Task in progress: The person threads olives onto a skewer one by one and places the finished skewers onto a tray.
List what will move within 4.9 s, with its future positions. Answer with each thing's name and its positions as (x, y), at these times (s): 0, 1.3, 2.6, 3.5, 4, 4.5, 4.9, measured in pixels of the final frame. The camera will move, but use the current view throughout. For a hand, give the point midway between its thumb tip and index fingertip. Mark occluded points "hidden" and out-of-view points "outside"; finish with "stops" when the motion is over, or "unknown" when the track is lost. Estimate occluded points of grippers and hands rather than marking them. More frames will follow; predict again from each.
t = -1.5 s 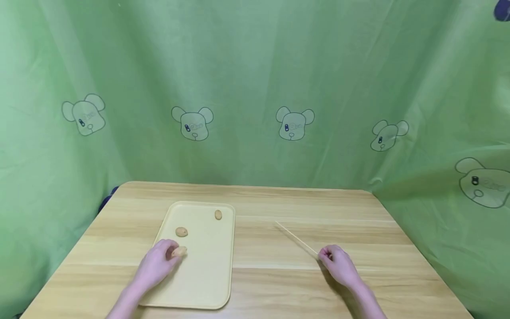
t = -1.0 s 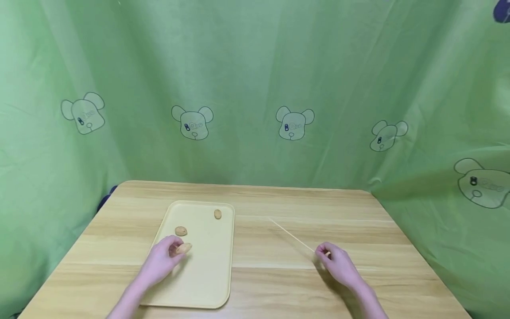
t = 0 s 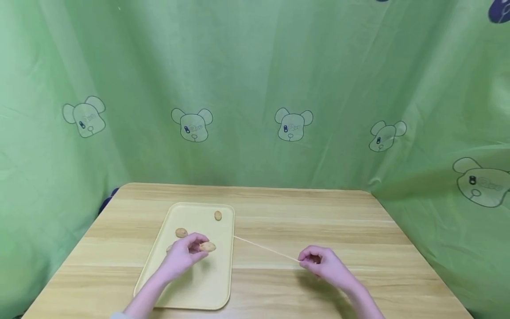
thin wooden skewer: (272, 251) (264, 261) (262, 262) (271, 257) (270, 254) (268, 254) (264, 254)
tan olive: (207, 246) (216, 250) (222, 254) (223, 250) (225, 247) stops
left hand: (222, 246) (231, 248) (237, 253) (238, 248) (237, 245) (239, 248) (241, 249)
right hand: (310, 261) (303, 266) (300, 266) (310, 261) (311, 259) (309, 259) (307, 260)

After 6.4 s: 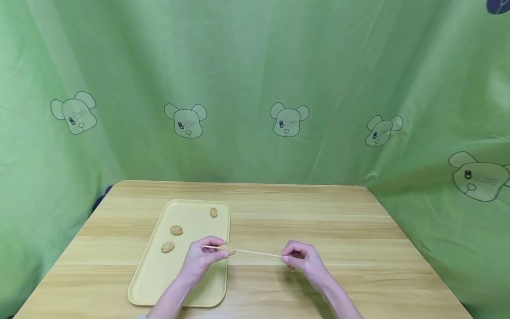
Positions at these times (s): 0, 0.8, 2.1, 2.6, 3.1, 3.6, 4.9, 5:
thin wooden skewer: (252, 253) (249, 250) (242, 250) stops
tan olive: (227, 250) (229, 248) (234, 251) (236, 252) (239, 253) (243, 255) stops
left hand: (241, 248) (242, 248) (247, 250) (249, 251) (250, 252) (254, 252) (256, 249) (256, 248)
right hand: (294, 256) (292, 254) (285, 254) (280, 254) stops

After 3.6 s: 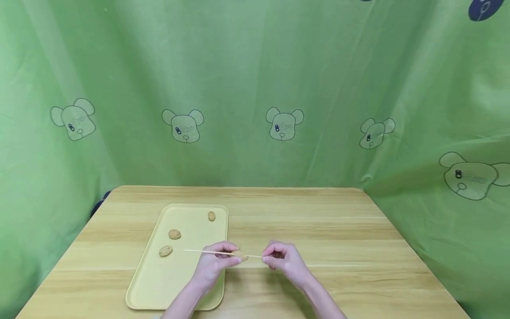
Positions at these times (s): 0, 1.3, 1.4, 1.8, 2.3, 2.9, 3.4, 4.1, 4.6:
thin wooden skewer: (234, 254) (235, 251) (236, 251) (242, 242) (256, 235) (267, 235) (274, 233) (272, 233) (270, 235)
tan olive: (240, 256) (240, 253) (240, 253) (247, 245) (263, 239) (273, 239) (280, 237) (278, 239) (276, 241)
left hand: (251, 253) (253, 250) (253, 249) (246, 245) (206, 240) (173, 238) (180, 242) (183, 245) (193, 242)
right hand: (274, 256) (275, 255) (275, 254) (283, 249) (297, 245) (305, 246) (312, 246) (310, 247) (308, 249)

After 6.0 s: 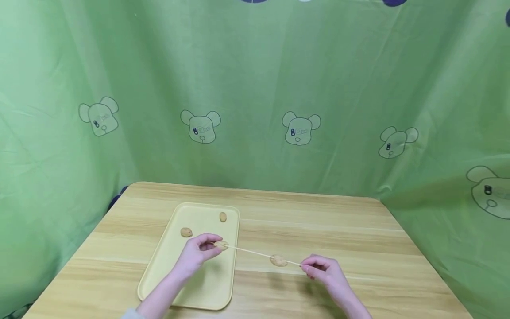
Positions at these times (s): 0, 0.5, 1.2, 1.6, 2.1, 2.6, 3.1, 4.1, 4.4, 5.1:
thin wooden skewer: (271, 257) (270, 256) (269, 259) (266, 260) (265, 260) (260, 260) (263, 258) (262, 253) (259, 252) (255, 253)
tan olive: (278, 261) (277, 261) (276, 262) (274, 264) (273, 263) (267, 263) (270, 262) (270, 257) (266, 257) (262, 257)
tan olive: (221, 245) (218, 246) (222, 249) (222, 252) (224, 252) (225, 253) (229, 250) (231, 247) (231, 247) (235, 250)
left hand: (234, 243) (232, 244) (234, 247) (235, 250) (236, 250) (238, 252) (241, 248) (244, 246) (244, 247) (248, 249)
right hand: (313, 265) (312, 264) (312, 266) (310, 267) (307, 266) (302, 266) (306, 266) (305, 261) (302, 260) (297, 259)

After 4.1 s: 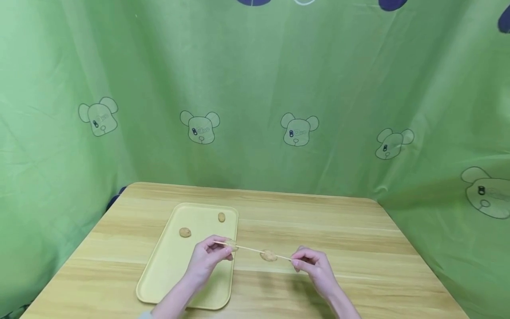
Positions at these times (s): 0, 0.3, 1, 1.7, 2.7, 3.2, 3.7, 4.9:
thin wooden skewer: (261, 253) (258, 251) (254, 252) (250, 252) (247, 252) (246, 253) (248, 254) (271, 244)
tan olive: (269, 256) (265, 256) (261, 257) (257, 256) (255, 256) (256, 258) (257, 259) (280, 251)
tan olive: (230, 246) (230, 246) (235, 249) (238, 250) (239, 251) (240, 252) (241, 252) (265, 242)
left hand: (243, 245) (243, 246) (247, 248) (251, 250) (252, 251) (253, 252) (252, 252) (206, 225)
right hand: (304, 260) (300, 259) (295, 258) (292, 258) (289, 258) (289, 259) (290, 261) (310, 257)

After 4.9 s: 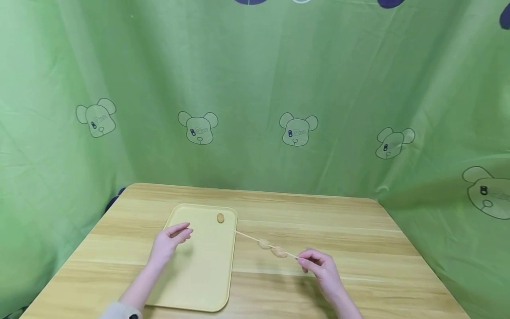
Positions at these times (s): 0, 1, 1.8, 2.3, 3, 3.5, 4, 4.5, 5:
thin wooden skewer: (269, 245) (269, 246) (269, 247) (268, 246) (272, 252) (270, 258) stops
tan olive: (279, 253) (278, 253) (279, 254) (277, 253) (282, 258) (279, 263) stops
tan olive: (264, 244) (264, 244) (265, 246) (262, 246) (266, 250) (264, 257) stops
tan olive: (183, 234) (183, 234) (185, 233) (197, 236) (214, 244) (216, 248) stops
left hand: (204, 226) (197, 227) (202, 230) (215, 233) (232, 243) (233, 246) stops
right hand: (309, 258) (309, 258) (309, 260) (308, 259) (313, 264) (312, 268) stops

